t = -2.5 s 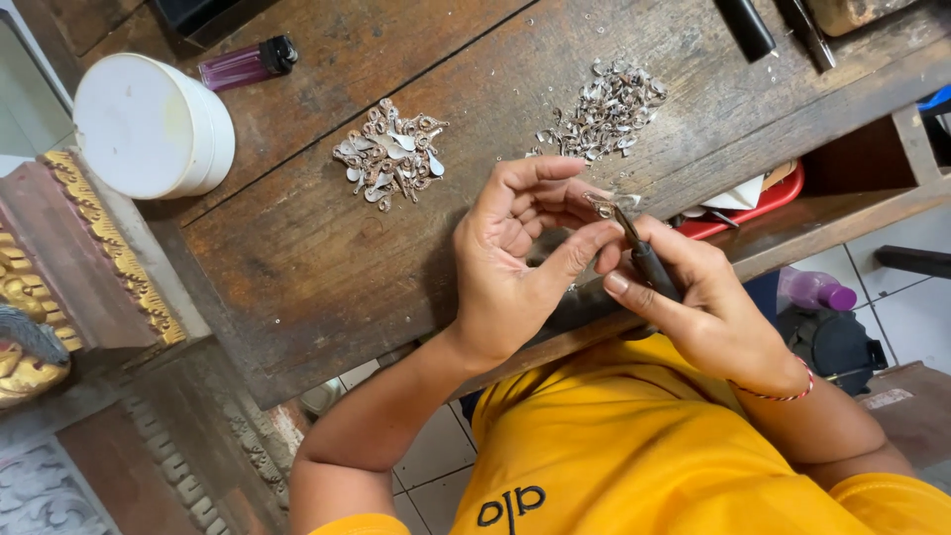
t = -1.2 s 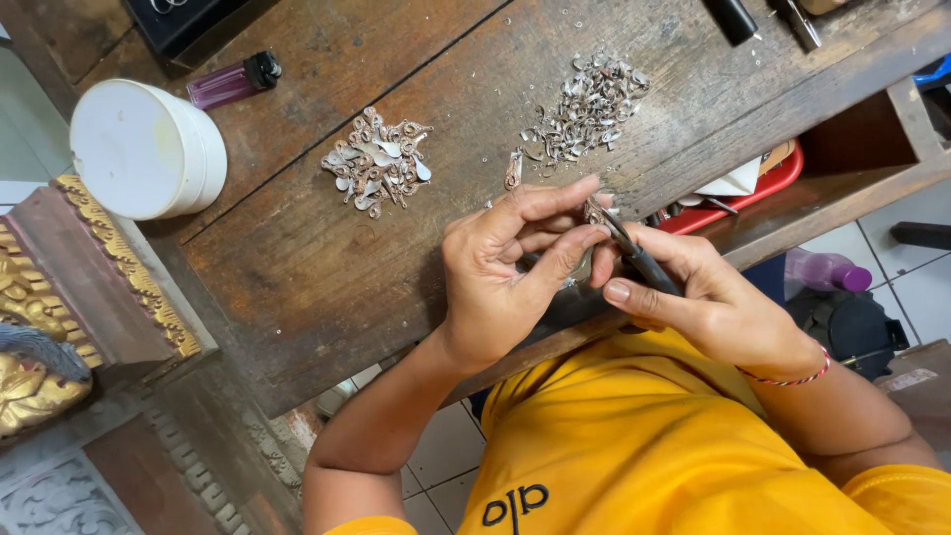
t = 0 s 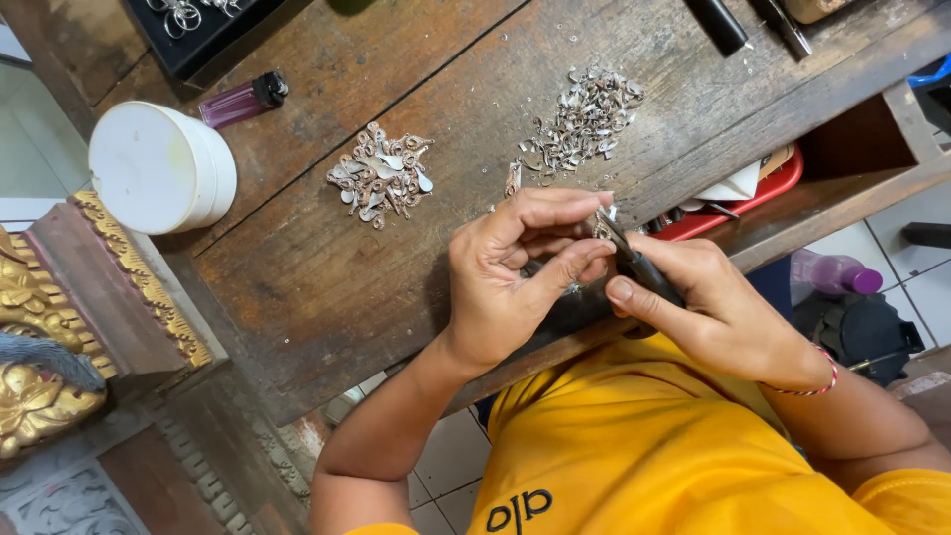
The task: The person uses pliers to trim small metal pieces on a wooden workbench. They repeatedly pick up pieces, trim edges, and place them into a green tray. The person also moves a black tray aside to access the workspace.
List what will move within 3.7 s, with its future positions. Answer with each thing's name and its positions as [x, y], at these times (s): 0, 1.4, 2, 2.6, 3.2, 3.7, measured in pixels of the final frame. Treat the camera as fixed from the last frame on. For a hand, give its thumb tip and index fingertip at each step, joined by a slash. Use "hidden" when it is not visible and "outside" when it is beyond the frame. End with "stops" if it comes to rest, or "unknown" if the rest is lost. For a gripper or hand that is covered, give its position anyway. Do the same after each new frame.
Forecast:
small silver earring hook piece: [605, 221] [593, 218] [605, 238] [608, 242] [605, 219] [579, 208]
left hand: [601, 248]/[590, 211] [596, 255]/[571, 214] [591, 247]/[606, 227] [601, 255]/[612, 233] [610, 248]/[568, 206] [583, 224]/[558, 204]
right hand: [610, 291]/[585, 281] [595, 287]/[604, 301] [618, 305]/[581, 291] [610, 306]/[583, 299] [602, 277]/[604, 279] [598, 263]/[596, 266]

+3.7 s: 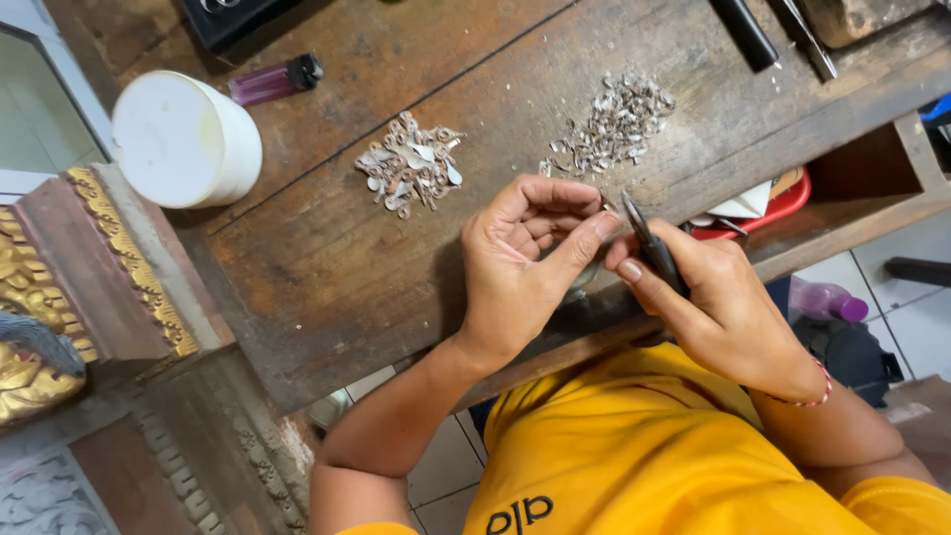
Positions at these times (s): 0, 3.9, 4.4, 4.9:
black-handled pliers: [655, 253] [412, 6] [656, 140] [674, 143]
black jewelry tray: [245, 15] [245, 15] outside outside
left hand: [614, 225]/[590, 205] [512, 172]/[494, 122] [311, 29]/outside [297, 24]/outside
right hand: [621, 266]/[618, 270] [464, 28]/[493, 32] [662, 165]/[682, 134] [657, 168]/[658, 138]

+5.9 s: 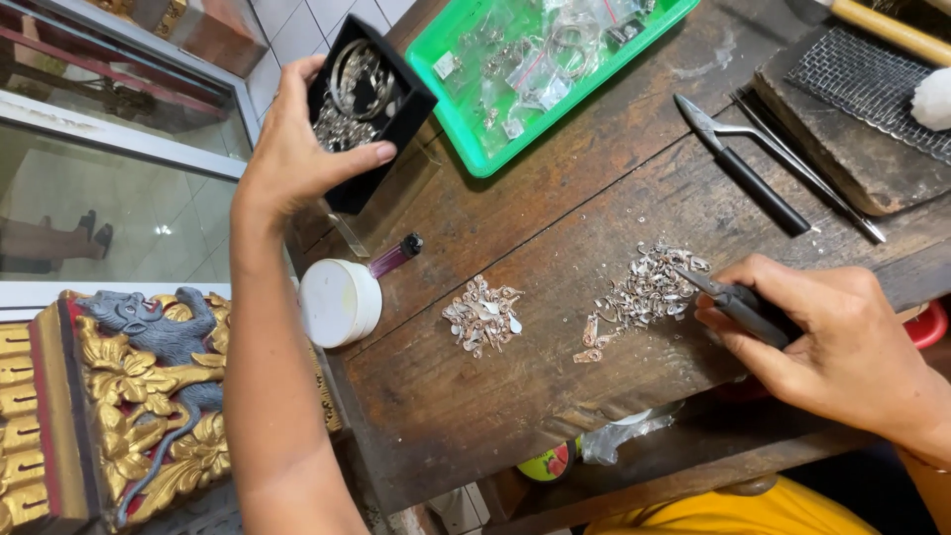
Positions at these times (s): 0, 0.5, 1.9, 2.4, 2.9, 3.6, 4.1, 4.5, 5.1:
black-handled pliers: [743, 308] [758, 304] [784, 325] [795, 315] [830, 291] [861, 337] [715, 372] [692, 402] [685, 395]
black jewelry tray: [361, 108] [529, 32] [545, 32] [544, 36] hidden hidden hidden hidden hidden
small silver earring hook piece: hidden hidden hidden hidden hidden hidden [607, 368] [616, 360] [622, 355]
left hand: [391, 151]/[322, 65] [549, 84]/outside [537, 70]/outside [557, 96]/outside unknown
right hand: [715, 325]/[719, 306] [724, 323]/[729, 303] [738, 332]/[736, 318] [736, 325]/[744, 316] [739, 292]/[759, 296] [764, 304]/[778, 305] [676, 397]/[689, 340] [705, 400]/[660, 362] [704, 392]/[655, 352]

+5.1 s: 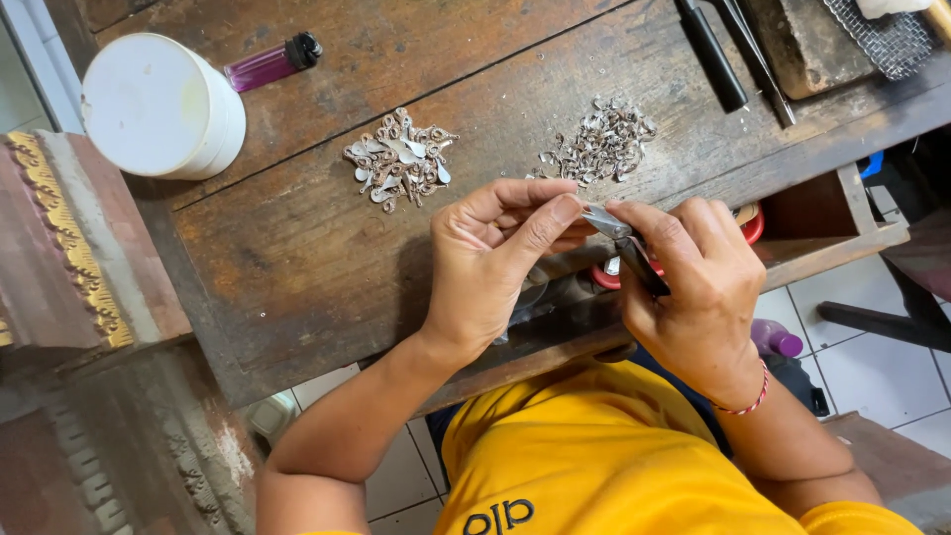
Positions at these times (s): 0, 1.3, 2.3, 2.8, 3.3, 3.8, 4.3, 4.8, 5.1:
black-handled pliers: [633, 253] [626, 251] [628, 261] [627, 260] [631, 245] [639, 218] [617, 263] [619, 268] [625, 275]
small silver earring hook piece: [585, 207] [575, 205] [579, 208] [576, 207] [577, 198] [581, 190] [570, 194] [569, 202] [571, 221]
left hand: [572, 210]/[572, 192] [565, 201]/[569, 180] [571, 204]/[575, 185] [568, 199]/[575, 185] [560, 194]/[563, 183] [564, 197]/[565, 192] [553, 191]/[557, 196] [560, 198]/[564, 203] [566, 208]/[570, 209]
right hand: [646, 253]/[616, 206] [639, 254]/[612, 205] [638, 269]/[611, 223] [630, 267]/[609, 224] [591, 229]/[607, 206] [591, 239]/[599, 205] [586, 284]/[570, 273] [592, 291]/[571, 276] [594, 298]/[577, 288]

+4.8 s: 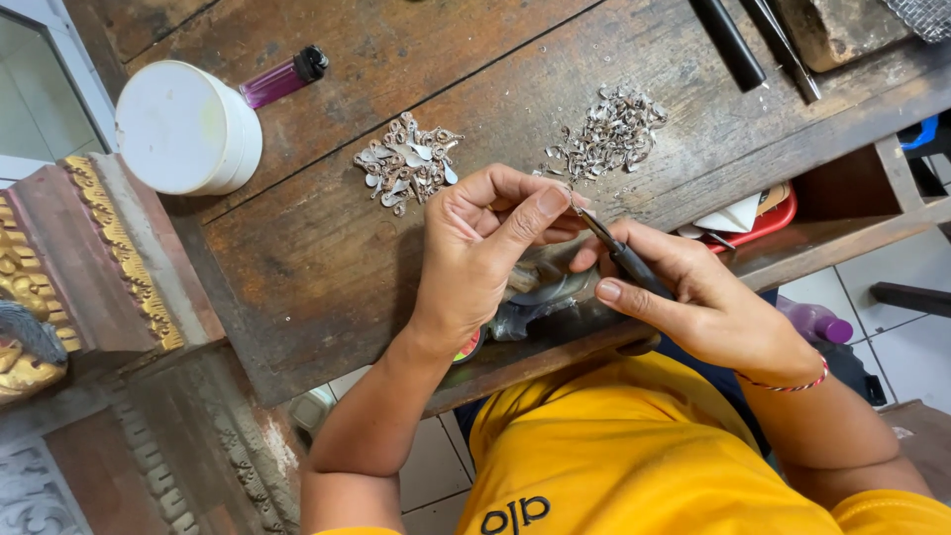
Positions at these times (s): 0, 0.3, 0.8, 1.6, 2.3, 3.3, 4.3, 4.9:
small silver earring hook piece: [572, 199] [575, 219] [573, 206] [578, 208] [580, 204] [576, 197] stops
right hand: [600, 288]/[580, 273] [604, 294]/[587, 285] [603, 296]/[579, 277] [600, 294]/[593, 299] [599, 295]/[592, 296] [589, 290]/[569, 283] [586, 285]/[573, 281] [579, 282]/[567, 275]

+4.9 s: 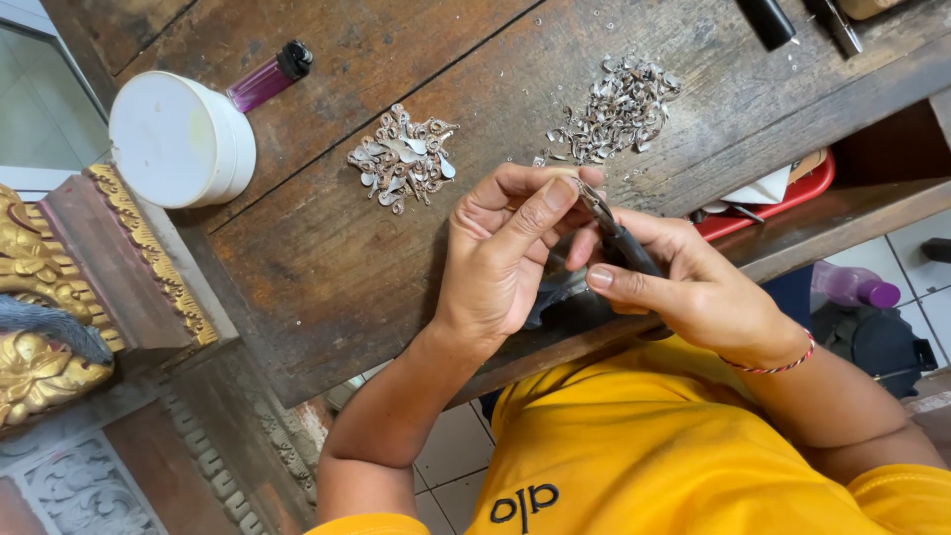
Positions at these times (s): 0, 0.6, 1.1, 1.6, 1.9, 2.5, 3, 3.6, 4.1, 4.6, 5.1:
black-handled pliers: [626, 247] [628, 236] [664, 240] [638, 220] [637, 222] [637, 219] [638, 221] [635, 223] [653, 195] [651, 206] [629, 199]
small silver earring hook piece: [578, 183] [579, 173] [556, 166] [574, 179] [575, 182] [574, 180] [570, 177] [566, 173] [565, 180] [565, 176] [575, 166]
left hand: [563, 193]/[571, 193] [571, 191]/[570, 160] [544, 184]/[549, 143] [575, 205]/[578, 168] [575, 205]/[583, 173] [571, 203]/[580, 177] [575, 199]/[587, 170] [571, 192]/[584, 170] [564, 186]/[564, 130] [555, 187]/[574, 170] [569, 199]/[578, 173]
right hand: [589, 276]/[576, 267] [597, 275]/[588, 266] [656, 236]/[631, 196] [640, 209]/[625, 151] [648, 210]/[620, 162] [641, 209]/[619, 165] [654, 235]/[614, 177] [654, 234]/[611, 178] [635, 183]/[626, 144] [621, 188]/[621, 157] [643, 183]/[610, 138]

